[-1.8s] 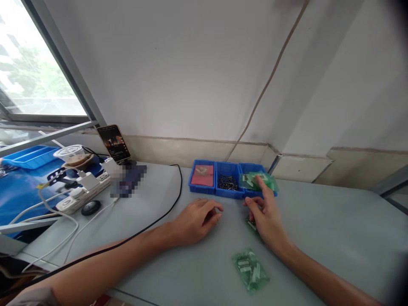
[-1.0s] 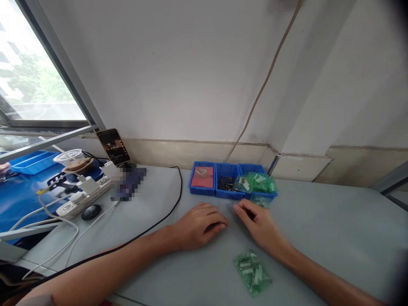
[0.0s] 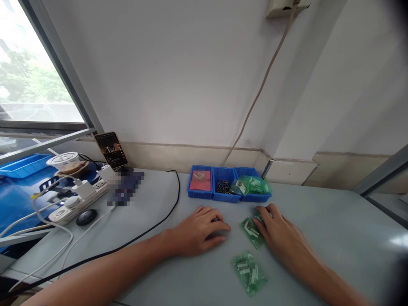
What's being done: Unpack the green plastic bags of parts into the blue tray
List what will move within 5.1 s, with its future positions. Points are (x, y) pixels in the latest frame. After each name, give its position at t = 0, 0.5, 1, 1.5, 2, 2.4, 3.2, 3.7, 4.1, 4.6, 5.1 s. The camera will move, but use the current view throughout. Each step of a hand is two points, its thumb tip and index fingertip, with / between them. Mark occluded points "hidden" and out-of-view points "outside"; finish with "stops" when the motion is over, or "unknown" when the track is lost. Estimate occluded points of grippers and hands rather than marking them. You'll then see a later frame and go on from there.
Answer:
green plastic bag of parts: (260, 213) (233, 212) (230, 212) (228, 211) stops
left hand: (225, 241)/(230, 232) (230, 224)/(229, 212) (228, 209)/(220, 215) (227, 209)/(219, 215) (226, 207)/(220, 213) (225, 209)/(223, 213) (229, 213)/(222, 218) (229, 214)/(220, 217) (230, 218)/(219, 220) (233, 222)/(222, 223) (231, 218)/(226, 221)
right hand: (256, 219)/(256, 216) (236, 206)/(227, 204) (240, 197)/(235, 186) (244, 176)/(240, 177) (242, 211)/(230, 207) (235, 210)/(231, 202) (235, 211)/(235, 218) (232, 212)/(234, 220) (235, 213)/(238, 222) (235, 212)/(238, 223) (234, 214)/(232, 218)

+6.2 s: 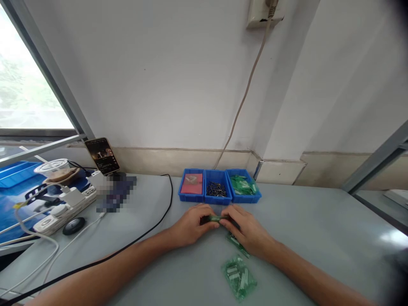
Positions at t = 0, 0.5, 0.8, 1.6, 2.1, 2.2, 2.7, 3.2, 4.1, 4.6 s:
green plastic bag of parts: (215, 219) (217, 216) (217, 212) (221, 213) (219, 212) (219, 211) (225, 214) (221, 217) (240, 185) (241, 185)
left hand: (221, 224)/(214, 226) (218, 220)/(217, 222) (215, 216)/(215, 208) (215, 219)/(217, 221) (211, 210)/(209, 219) (211, 211)/(210, 220) (215, 220)/(219, 214) (217, 223)/(221, 209) (214, 217)/(217, 216) (214, 218)/(217, 220)
right hand: (223, 220)/(223, 224) (225, 218)/(222, 218) (224, 220)/(219, 212) (229, 214)/(226, 220) (233, 215)/(221, 210) (232, 215)/(221, 208) (231, 212)/(228, 206) (232, 215)/(221, 211) (249, 190)/(243, 188) (253, 188)/(246, 188)

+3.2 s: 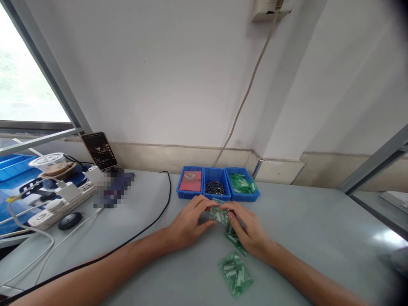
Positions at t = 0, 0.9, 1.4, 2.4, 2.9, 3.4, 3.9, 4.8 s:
green plastic bag of parts: (219, 215) (239, 183) (240, 183) (240, 183) hidden hidden hidden hidden
green plastic bag of parts: (235, 275) (235, 275) (235, 275) (237, 277) (214, 222) (216, 216) (218, 217) (220, 219)
left hand: (215, 221)/(219, 207) (212, 215)/(216, 214) (213, 216)/(216, 218) outside/(244, 278) (213, 213)/(207, 223) (215, 216)/(214, 216) (215, 215)/(213, 221) (218, 220)/(205, 226)
right hand: (231, 213)/(220, 209) (248, 189)/(242, 186) (252, 187)/(245, 186) (233, 202)/(228, 198) (224, 218)/(223, 219) (221, 219)/(229, 229) (221, 217)/(235, 229) (223, 215)/(231, 224)

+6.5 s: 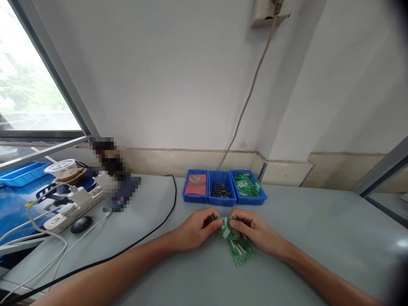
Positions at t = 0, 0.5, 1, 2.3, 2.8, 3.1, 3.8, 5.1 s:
green plastic bag of parts: (226, 228) (223, 218) (221, 219) (226, 220) (221, 218) (222, 226) (238, 203) (245, 186)
green plastic bag of parts: (241, 249) (241, 249) (241, 249) (241, 249) (241, 249) (241, 249) (241, 249) (223, 231)
left hand: (223, 221)/(218, 228) (218, 212)/(214, 219) (220, 217)/(213, 224) (223, 226)/(224, 211) (219, 215)/(214, 226) (220, 214)/(216, 230) (222, 220)/(220, 233) (231, 247)/(228, 232)
right hand: (229, 220)/(238, 231) (228, 220)/(234, 227) (229, 216)/(230, 218) (231, 215)/(233, 219) (231, 223)/(225, 214) (231, 228)/(222, 222) (245, 203)/(241, 200) (240, 204)/(236, 198)

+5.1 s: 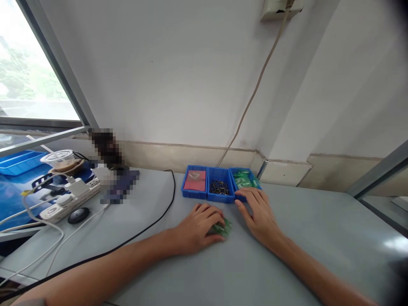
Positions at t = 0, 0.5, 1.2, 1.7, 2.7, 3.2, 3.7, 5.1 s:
green plastic bag of parts: (221, 227) (214, 219) (220, 217) (223, 216) (221, 214) (221, 214) (221, 214) (225, 211)
left hand: (228, 243)/(225, 228) (214, 206)/(218, 213) (212, 216)/(225, 210) (217, 216)/(222, 215) (219, 213)/(209, 221) (219, 214)/(209, 222) (219, 215)/(210, 223) (218, 209)/(216, 221)
right hand: (238, 201)/(234, 195) (225, 224)/(229, 218) (230, 210)/(227, 213) (225, 217)/(225, 216) (225, 213)/(235, 225) (225, 214)/(237, 224) (225, 215)/(235, 225) (233, 214)/(230, 212)

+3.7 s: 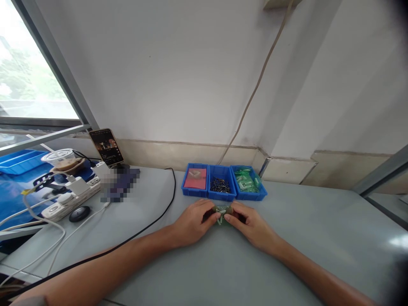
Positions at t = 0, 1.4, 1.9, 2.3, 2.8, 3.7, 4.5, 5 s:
green plastic bag of parts: (222, 213) (225, 209) (245, 184) (248, 181) stops
stack of red plastic bags: (196, 178) (196, 178) (196, 178) (201, 179) (197, 182) (197, 175) (192, 224) (184, 223)
blue tray of black screws: (221, 183) (221, 183) (221, 183) (221, 183) (221, 183) (221, 183) (222, 183) (227, 202)
left hand: (220, 214)/(210, 222) (219, 209)/(216, 220) (203, 192)/(203, 180) (204, 175)/(203, 176) (205, 167)/(200, 175) (215, 144)/(206, 160) (208, 249)/(208, 208) (184, 241)/(198, 213)
right hand: (226, 214)/(236, 225) (234, 213)/(231, 211) (252, 189)/(249, 187) (250, 190)/(249, 186) (252, 190)/(250, 185) (250, 191)/(248, 185) (239, 199)/(232, 190) (244, 200)/(242, 207)

